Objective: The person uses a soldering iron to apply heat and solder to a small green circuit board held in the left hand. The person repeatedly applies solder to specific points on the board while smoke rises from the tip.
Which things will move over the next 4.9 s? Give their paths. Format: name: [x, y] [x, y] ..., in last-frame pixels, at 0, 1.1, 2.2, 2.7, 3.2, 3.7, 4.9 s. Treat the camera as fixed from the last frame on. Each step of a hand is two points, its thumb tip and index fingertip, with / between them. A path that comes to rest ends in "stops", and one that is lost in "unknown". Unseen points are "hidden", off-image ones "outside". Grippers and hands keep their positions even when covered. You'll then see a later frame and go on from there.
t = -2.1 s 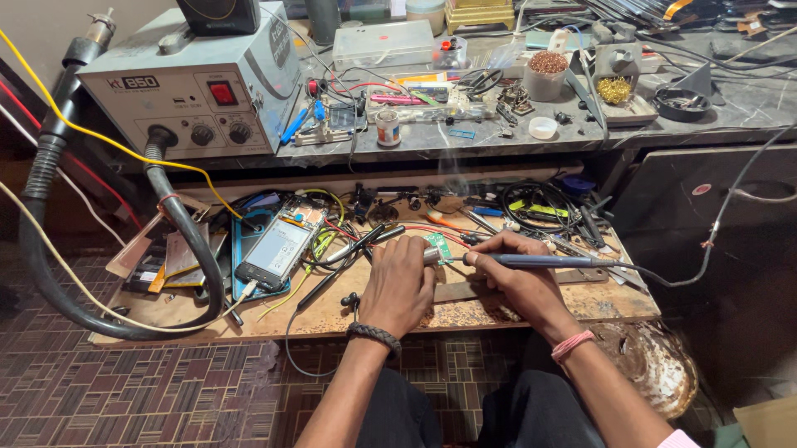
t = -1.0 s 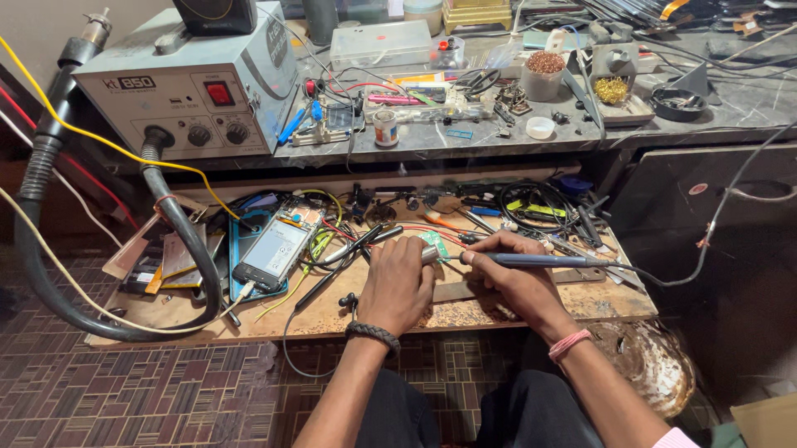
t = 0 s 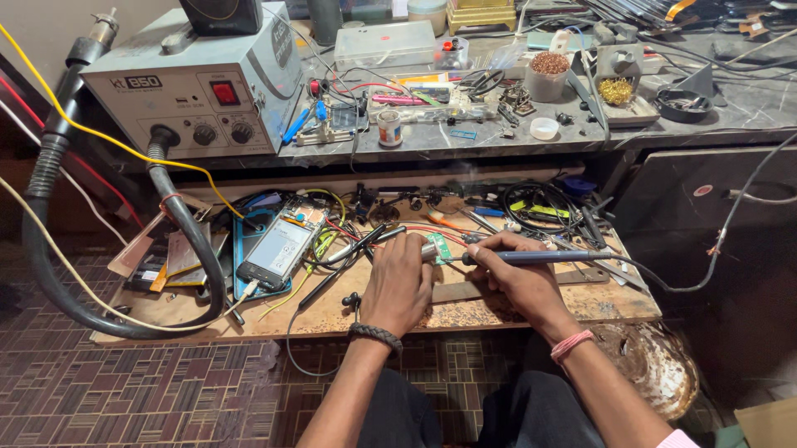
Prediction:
blue soldering iron: [530, 258] [529, 256] [535, 247] [538, 252] [541, 266] [545, 261] [552, 281]
right hand: [471, 251]/[472, 256] [471, 248]/[472, 259] [487, 242]/[482, 266] [486, 243]/[485, 266] [482, 271]/[486, 277] [488, 266]/[496, 275] [483, 278]/[489, 278]

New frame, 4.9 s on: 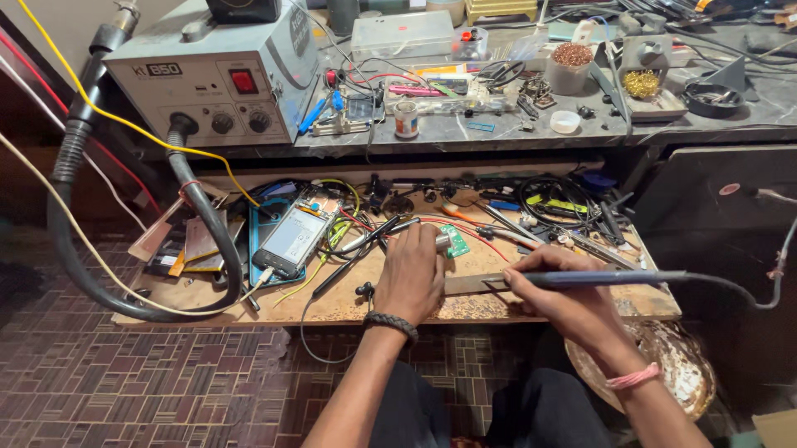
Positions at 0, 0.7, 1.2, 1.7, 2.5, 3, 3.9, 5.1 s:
blue soldering iron: [575, 279] [554, 305] [556, 302] [550, 310] [586, 289] [603, 308] [537, 344] [569, 323]
right hand: [503, 274]/[509, 273] [490, 290]/[490, 285] [488, 289]/[488, 284] [482, 290]/[481, 286] [514, 275]/[516, 282] [532, 278]/[530, 280] [489, 297]/[493, 286] [534, 303]/[520, 284]

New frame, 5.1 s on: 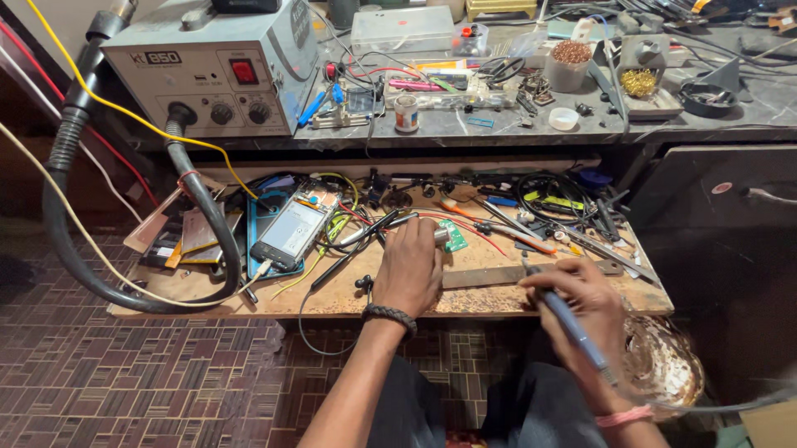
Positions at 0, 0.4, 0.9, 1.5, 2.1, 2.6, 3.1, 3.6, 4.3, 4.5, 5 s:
blue soldering iron: [565, 317] [544, 241] [538, 246] [550, 241] [548, 246] stops
left hand: [435, 252]/[430, 235] [431, 252]/[427, 238] [435, 251]/[431, 235] [432, 251]/[428, 227] [455, 254]/[443, 229] stops
right hand: [531, 298]/[518, 279] [496, 225]/[496, 206] [488, 234]/[481, 219] [488, 238]/[490, 244] [492, 241]/[491, 227] [489, 246]/[485, 243] stops

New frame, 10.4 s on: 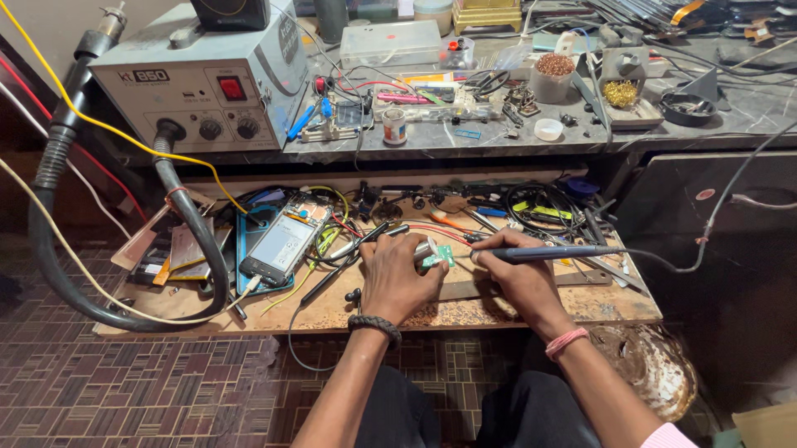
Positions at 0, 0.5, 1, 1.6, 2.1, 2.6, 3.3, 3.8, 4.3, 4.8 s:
blue soldering iron: [534, 253] [545, 248] [544, 239] [546, 244] [544, 245] [545, 247] [544, 231] [544, 230] [543, 231] [538, 232]
left hand: [448, 265]/[425, 243] [440, 258]/[419, 234] [426, 259]/[414, 241] stops
right hand: [477, 258]/[474, 255] [489, 248]/[487, 244] [491, 251]/[491, 261] [485, 258]/[493, 264] [484, 257]/[486, 264] [485, 255]/[487, 263] [486, 233]/[489, 261] [489, 229]/[490, 257] [493, 234]/[492, 260] [494, 237]/[495, 262]

